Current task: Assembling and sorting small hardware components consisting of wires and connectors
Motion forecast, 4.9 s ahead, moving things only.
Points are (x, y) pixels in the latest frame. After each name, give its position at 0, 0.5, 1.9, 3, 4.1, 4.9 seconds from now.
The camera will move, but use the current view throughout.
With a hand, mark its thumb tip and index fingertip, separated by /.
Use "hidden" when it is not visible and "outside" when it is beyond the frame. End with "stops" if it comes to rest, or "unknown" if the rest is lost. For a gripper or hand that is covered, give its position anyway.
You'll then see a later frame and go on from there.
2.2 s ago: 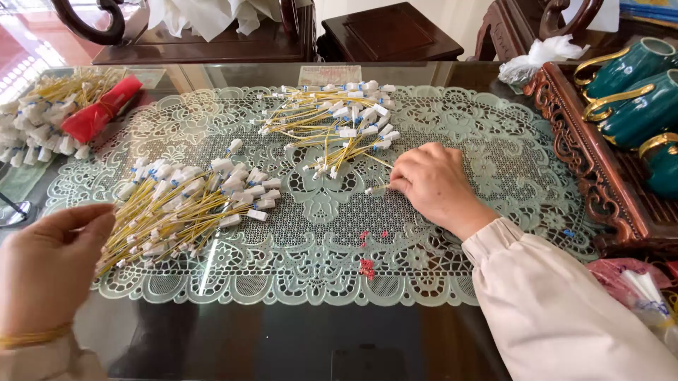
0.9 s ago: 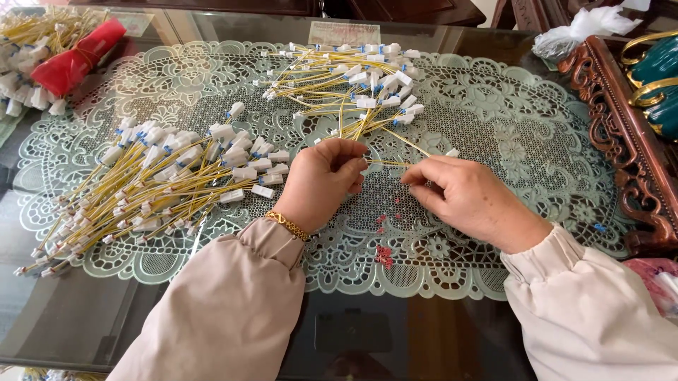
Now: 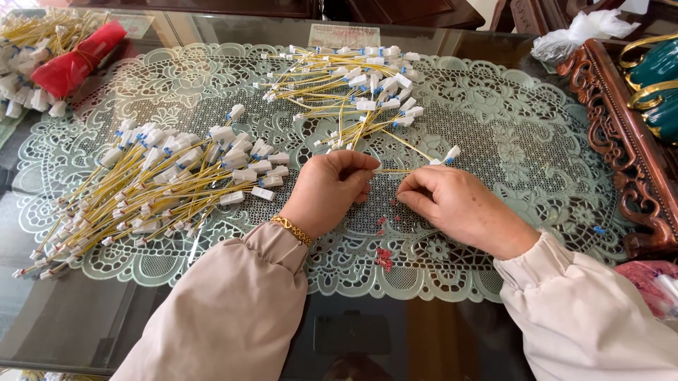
yellow wire with white connectors: (403, 171) (399, 172) (391, 177) (387, 184) (418, 179) (430, 182)
left hand: (367, 177)/(374, 171) (370, 180)/(378, 174) (387, 181)/(389, 180) (389, 191)/(391, 192) (385, 179)/(387, 177) (385, 179)/(386, 183)
right hand: (406, 190)/(402, 197) (399, 191)/(398, 194) (397, 172)/(397, 176) (395, 186)/(386, 184) (400, 177)/(397, 176) (399, 180)/(395, 180)

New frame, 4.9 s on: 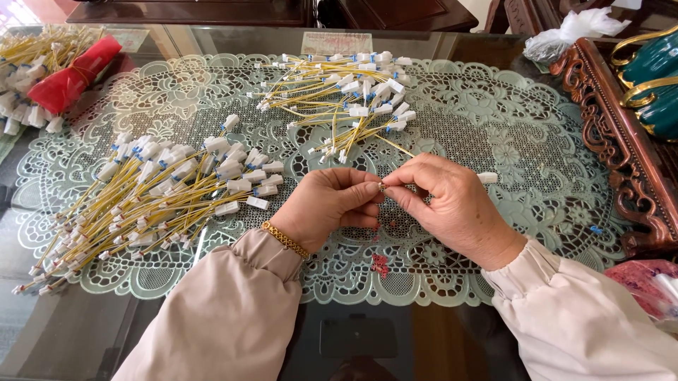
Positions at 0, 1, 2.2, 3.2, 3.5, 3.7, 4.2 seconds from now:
yellow wire with white connectors: (402, 149) (402, 149) (398, 151) (416, 163) (412, 164) stops
left hand: (377, 184)/(379, 187) (379, 185)/(381, 193) (101, 176)/(91, 173) (345, 141)/(346, 137) (361, 172)/(365, 170) (357, 177)/(361, 171) (361, 179)/(363, 173)
right hand: (389, 185)/(386, 185) (387, 191)/(386, 192) (405, 161)/(416, 163) (442, 156)/(432, 160) (435, 157)/(427, 166) (416, 171)/(415, 168) (385, 216)/(387, 220)

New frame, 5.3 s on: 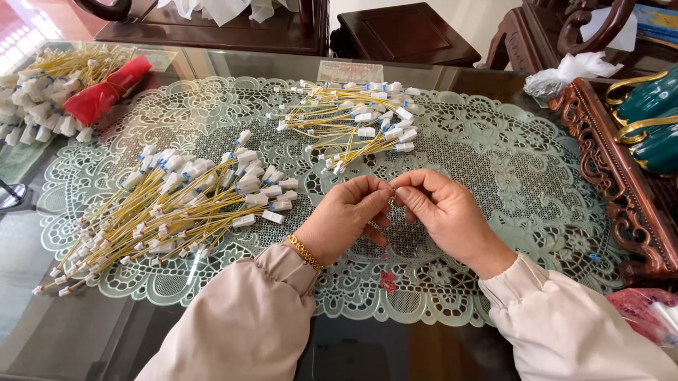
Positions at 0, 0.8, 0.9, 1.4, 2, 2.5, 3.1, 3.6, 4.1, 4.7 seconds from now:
yellow wire with white connectors: (396, 194) (392, 200) (389, 201) (394, 196) (392, 201) (390, 203) (389, 205) (394, 205) (285, 161) hidden
small bunch of yellow wires: (370, 147) (370, 147) (370, 147) (370, 147) (370, 147) (370, 147) (370, 147) (370, 147) (373, 148) (393, 166)
left hand: (391, 191)/(394, 198) (388, 202)/(390, 208) (390, 206)/(390, 209) (381, 193)/(390, 194) (387, 201)/(388, 206) (387, 201)/(387, 206) (387, 202)/(387, 207) (389, 205)/(391, 208) (261, 170)/(257, 162) (291, 192)/(291, 167)
right hand: (403, 189)/(395, 186) (396, 198)/(386, 191) (395, 203)/(388, 199) (400, 194)/(392, 189) (398, 199)/(392, 196) (397, 205)/(389, 201) (396, 204)/(389, 204) (405, 209)/(397, 206) (398, 147)/(385, 145) (399, 166)/(407, 165)

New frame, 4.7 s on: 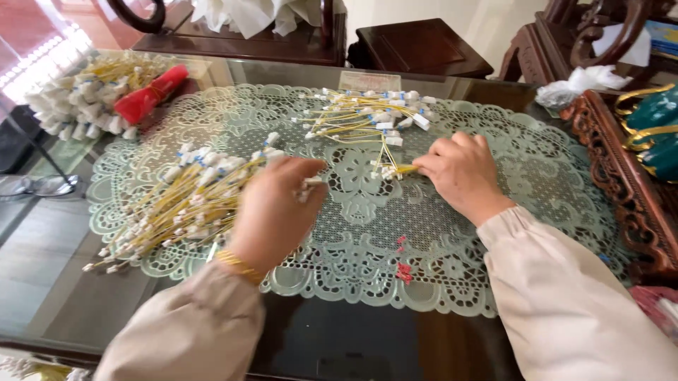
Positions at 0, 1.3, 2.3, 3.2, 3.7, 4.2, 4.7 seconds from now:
small bunch of yellow wires: (411, 168) (437, 170) stops
yellow wire with white connectors: hidden (417, 194) (429, 196) (426, 197) (432, 195) stops
left hand: (321, 186)/(321, 164) (395, 193)/(397, 189) (395, 194)/(395, 191) (394, 200)/(399, 194) (390, 192)/(395, 186) (394, 196)/(400, 192) (407, 199)/(408, 198)
right hand: (416, 168)/(424, 167) (428, 201)/(426, 193) (413, 224)/(413, 224) (420, 208)/(414, 213) (385, 227)/(387, 225) (420, 189)/(412, 197) (415, 187)/(410, 199)

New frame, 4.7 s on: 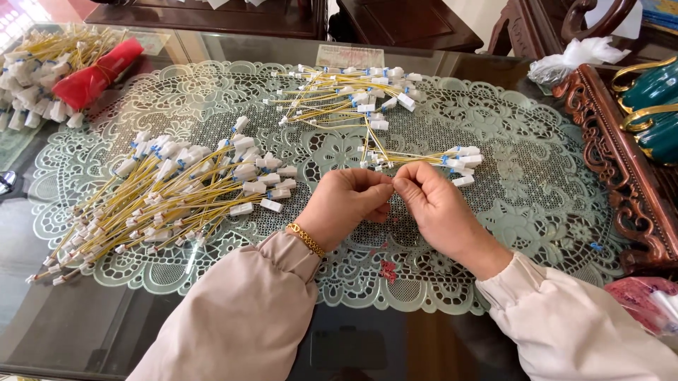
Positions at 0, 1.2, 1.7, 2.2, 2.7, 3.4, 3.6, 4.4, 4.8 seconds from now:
yellow wire with white connectors: (422, 182) (394, 189) (394, 190) (396, 191) (385, 175) hidden hidden hidden hidden
yellow wire with white connectors: hidden hidden hidden hidden hidden hidden (407, 162) (431, 176) (431, 175)
left hand: (391, 189)/(393, 187) (389, 189)/(385, 169) (391, 191)/(386, 170) (392, 191)/(388, 170) (375, 176)/(367, 139) (224, 160)/(220, 132) (370, 169)/(370, 140) (380, 174)/(384, 164) (381, 177)/(385, 168)
right hand: (400, 177)/(394, 189) (395, 187)/(395, 187) (397, 187)/(395, 188) (406, 196)/(400, 191) (403, 169)/(393, 167) (410, 165)/(413, 158) (415, 159)/(419, 161) (399, 214)/(400, 215) (395, 212)/(397, 211)

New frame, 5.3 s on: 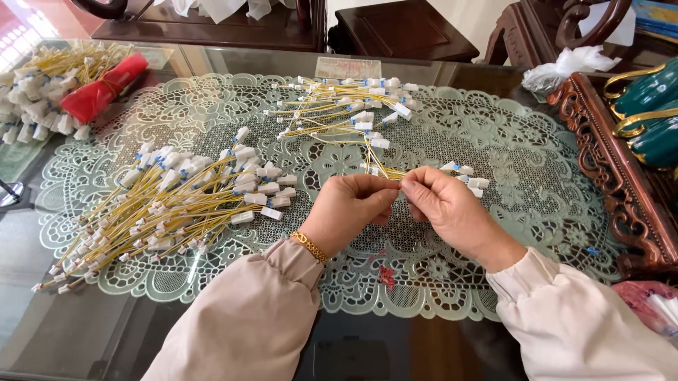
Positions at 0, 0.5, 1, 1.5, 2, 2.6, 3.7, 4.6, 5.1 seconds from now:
left hand: (393, 196)/(395, 190) (393, 196)/(393, 194) (391, 198)/(393, 198) (386, 192)/(386, 186) (396, 199)/(397, 197) (394, 196)/(398, 197) (394, 193)/(398, 200) (375, 186)/(382, 182) (376, 185)/(380, 181)
right hand: (407, 181)/(400, 192) (401, 192)/(402, 192) (403, 189)/(401, 191) (409, 208)/(409, 211) (409, 181)/(402, 196) (404, 186)/(397, 190) (404, 192)/(401, 190) (409, 207)/(399, 204) (391, 212)/(419, 245)

